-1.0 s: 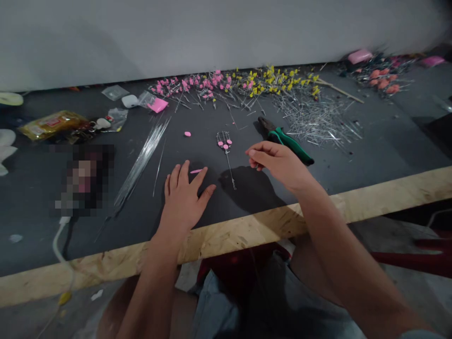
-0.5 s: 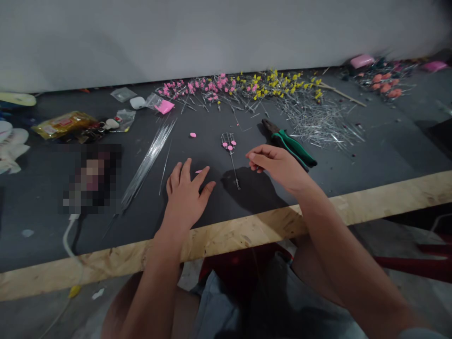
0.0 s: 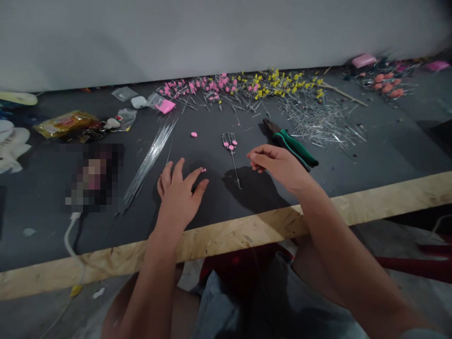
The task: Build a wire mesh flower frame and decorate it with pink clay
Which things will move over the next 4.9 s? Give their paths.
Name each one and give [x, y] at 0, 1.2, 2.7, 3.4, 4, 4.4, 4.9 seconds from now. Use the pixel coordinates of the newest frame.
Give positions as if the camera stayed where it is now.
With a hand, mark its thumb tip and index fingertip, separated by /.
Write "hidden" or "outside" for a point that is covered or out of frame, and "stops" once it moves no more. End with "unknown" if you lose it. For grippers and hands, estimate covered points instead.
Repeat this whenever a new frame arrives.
small rolled strip of pink clay: [203, 169] [197, 170] [228, 176] [236, 178] [235, 174] [237, 176] [239, 177]
left hand: [206, 181]/[202, 171] [201, 179]/[197, 172] [223, 179]/[225, 177] [234, 186]/[237, 169] [234, 181]/[238, 172] stops
right hand: [250, 155]/[248, 160] [249, 155]/[249, 159] [230, 171]/[229, 167] [234, 172]/[231, 169] [236, 170]/[234, 167] [240, 177]/[238, 166] [239, 177]/[238, 169]

